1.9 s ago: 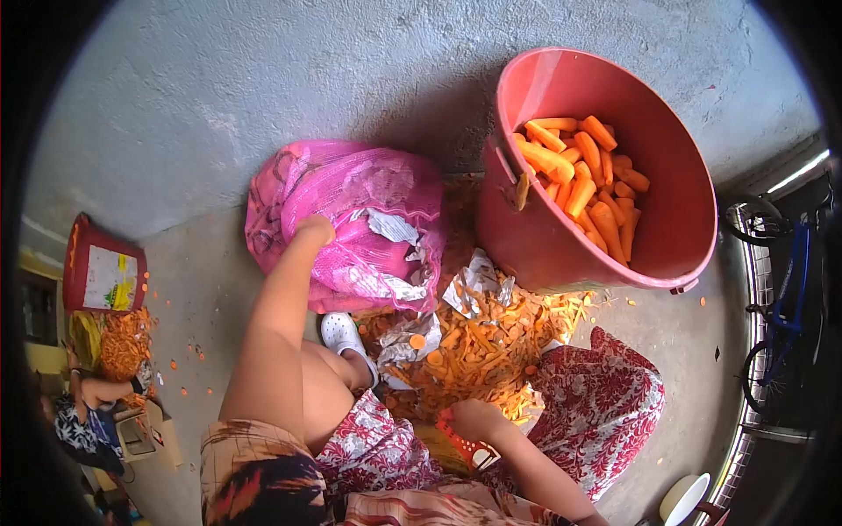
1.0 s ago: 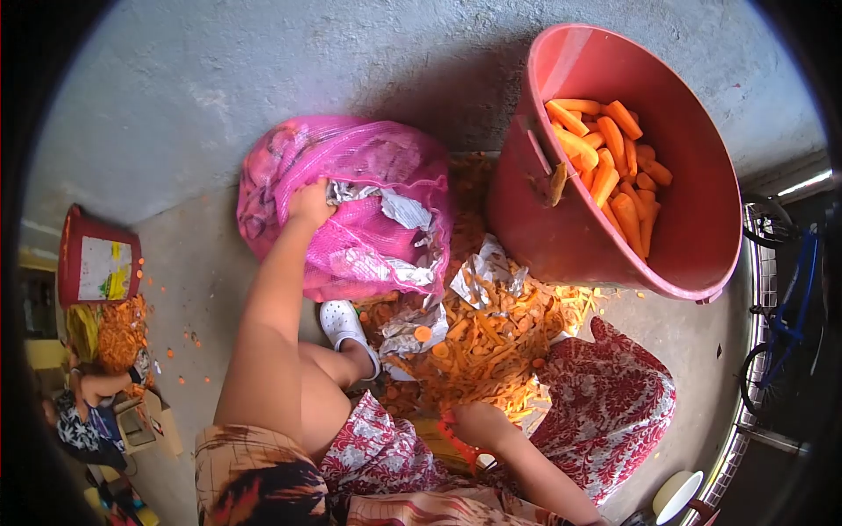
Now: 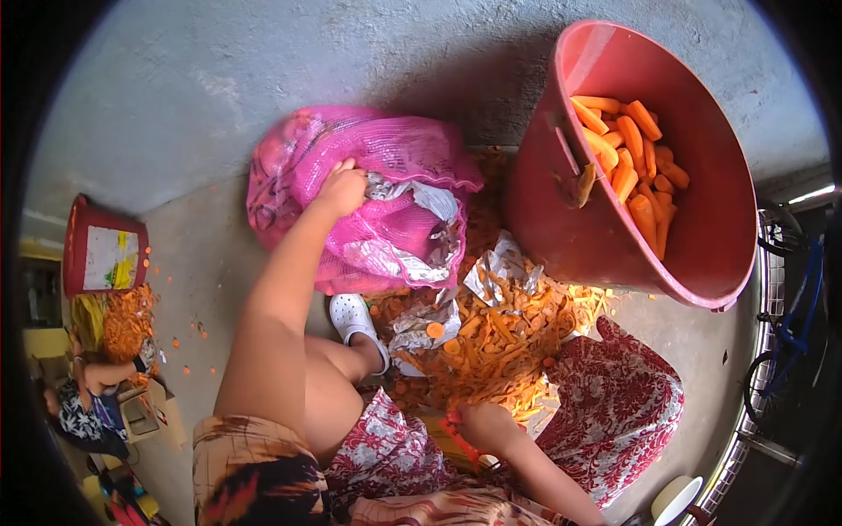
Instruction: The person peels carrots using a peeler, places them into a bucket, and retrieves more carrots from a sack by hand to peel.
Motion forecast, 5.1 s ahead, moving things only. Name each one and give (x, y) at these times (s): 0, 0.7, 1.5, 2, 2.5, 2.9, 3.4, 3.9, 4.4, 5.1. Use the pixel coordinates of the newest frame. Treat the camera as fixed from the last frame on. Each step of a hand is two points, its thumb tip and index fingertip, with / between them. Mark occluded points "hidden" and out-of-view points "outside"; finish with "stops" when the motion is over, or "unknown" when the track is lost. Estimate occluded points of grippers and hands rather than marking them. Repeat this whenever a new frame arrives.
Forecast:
pink mesh sack: (360, 197) (361, 196) (360, 195) (361, 198) (367, 199) (368, 198) (370, 198) (370, 193) (372, 190) (377, 186)
left hand: (361, 193)/(362, 189) (331, 172)/(332, 167) (346, 180)/(344, 170) (346, 193)/(337, 184) (361, 226)/(359, 223) (358, 202)/(351, 194) (369, 186)/(350, 188) (376, 189)/(384, 165) (372, 175)/(378, 157) (405, 171)/(406, 139)

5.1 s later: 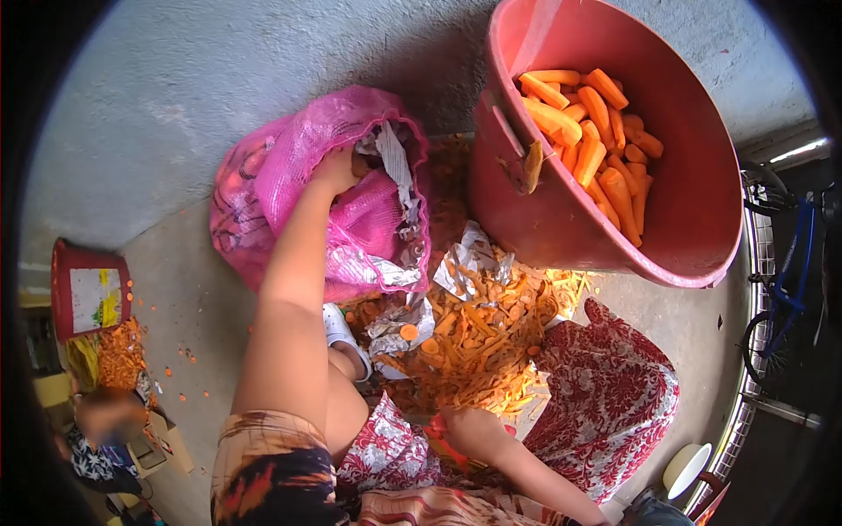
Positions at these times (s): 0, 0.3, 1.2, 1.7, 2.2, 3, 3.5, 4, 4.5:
pink mesh sack: (329, 193) (333, 189) (333, 195) (329, 197) (329, 201) (322, 215) stops
large carrot: hidden hidden hidden hidden hidden (386, 165) (413, 424) (477, 469) (477, 467)
orange plastic peeler: (447, 442) (446, 443) (444, 441) (442, 442) (441, 445) (452, 453) (492, 450) (486, 477) (503, 429)
small knife with pink handle: (507, 430) (505, 430) (501, 428) (501, 430) (500, 431) (499, 425) (499, 421) (489, 454) (519, 396)
left hand: (357, 173)/(355, 140) (371, 144)/(370, 127) (362, 185)/(385, 172) (355, 170)/(351, 158) (341, 172)/(339, 181) (355, 168)/(343, 135) (415, 447)/(388, 425) (466, 482)/(454, 470) (462, 480)/(454, 467)
right hand: (450, 426)/(453, 422) (448, 430)/(451, 424) (441, 429)/(446, 424) (441, 431)/(445, 426) (439, 432)/(445, 426) (445, 438)/(449, 427) (505, 431)/(513, 422) (493, 462)/(509, 454) (527, 406)/(533, 403)

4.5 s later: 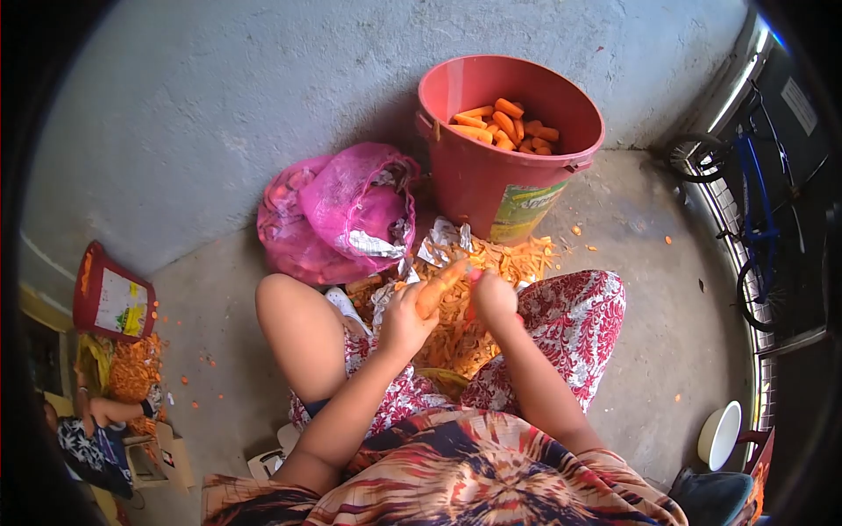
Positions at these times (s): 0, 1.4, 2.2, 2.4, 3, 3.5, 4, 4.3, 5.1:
large carrot: (439, 287) (416, 284) (426, 284) (430, 283) (408, 270) (413, 281) (425, 279) (439, 290) (429, 288)
orange plastic peeler: (471, 310) (455, 324) (461, 332) (463, 328) (461, 318) (448, 333) (457, 316) (457, 315) (452, 341)
small knife with pink handle: (474, 275) (455, 291) (450, 288) (461, 282) (463, 288) (455, 299) (467, 282) (470, 277) (440, 303)
left hand: (433, 310)/(422, 283) (406, 284)/(416, 283) (428, 304)/(415, 280) (430, 305)/(418, 282) (401, 281)/(406, 273) (400, 274)/(409, 268) (407, 280)/(405, 271) (430, 301)/(430, 291) (432, 316)/(431, 288)
right hand: (480, 280)/(488, 284) (456, 297)/(461, 299) (460, 293)/(469, 297) (473, 290)/(477, 290) (459, 291)/(464, 300) (441, 304)/(441, 313) (454, 289)/(445, 291) (461, 284)/(459, 289) (453, 311)/(459, 308)

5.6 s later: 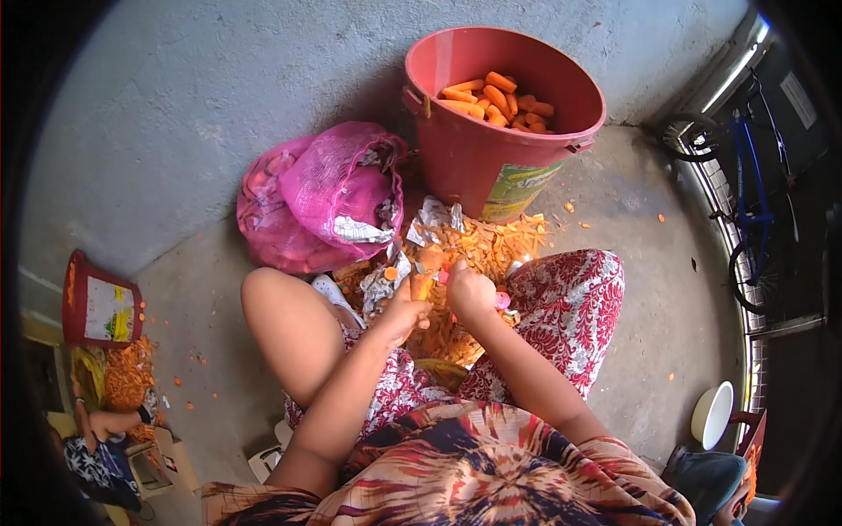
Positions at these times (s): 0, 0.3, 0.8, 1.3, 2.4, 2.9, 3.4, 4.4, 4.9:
large carrot: (422, 280) (424, 278) (433, 282) (414, 270) (415, 275) (423, 272) (433, 281) (421, 271) (418, 257)
orange plastic peeler: hidden hidden hidden (465, 291) (449, 304) (448, 326) (476, 277) (448, 294) (447, 263)
small knife with pink handle: (441, 276) (441, 278) (460, 263) (464, 259) (448, 276) (434, 289) (491, 257) (468, 256) (468, 260)
left hand: (431, 306)/(427, 276) (433, 296)/(431, 283) (440, 307)/(437, 293) (417, 286)/(419, 277) (422, 293)/(423, 286) (424, 299)/(430, 291) (427, 313)/(433, 283) (397, 275)/(400, 241) (423, 265)/(424, 255)
right hand: (455, 276)/(462, 276) (453, 279)/(462, 277) (469, 271)/(479, 268) (470, 262)/(477, 266) (454, 286)/(461, 281) (446, 297)/(454, 293) (483, 257)/(486, 268) (456, 260)/(447, 269) (448, 262)/(451, 251)

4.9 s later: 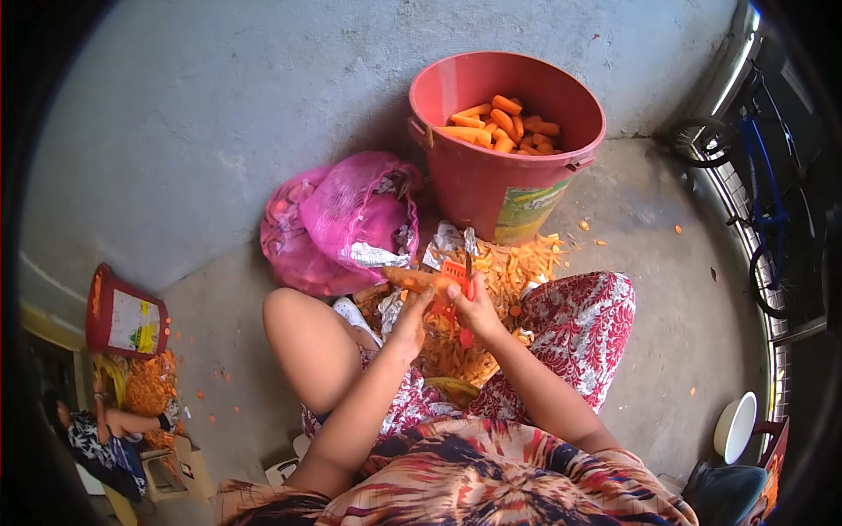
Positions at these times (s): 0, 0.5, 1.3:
large carrot: (424, 281) (397, 283) (447, 314)
orange plastic peeler: (450, 287) (462, 291) (468, 272)
small knife with pink handle: (470, 283) (489, 275) (500, 258)
left hand: (428, 289)/(431, 279) (404, 285)/(405, 272) (454, 334)/(457, 302)
right hand: (450, 286)/(455, 274) (474, 270)/(471, 274) (481, 249)/(478, 248)

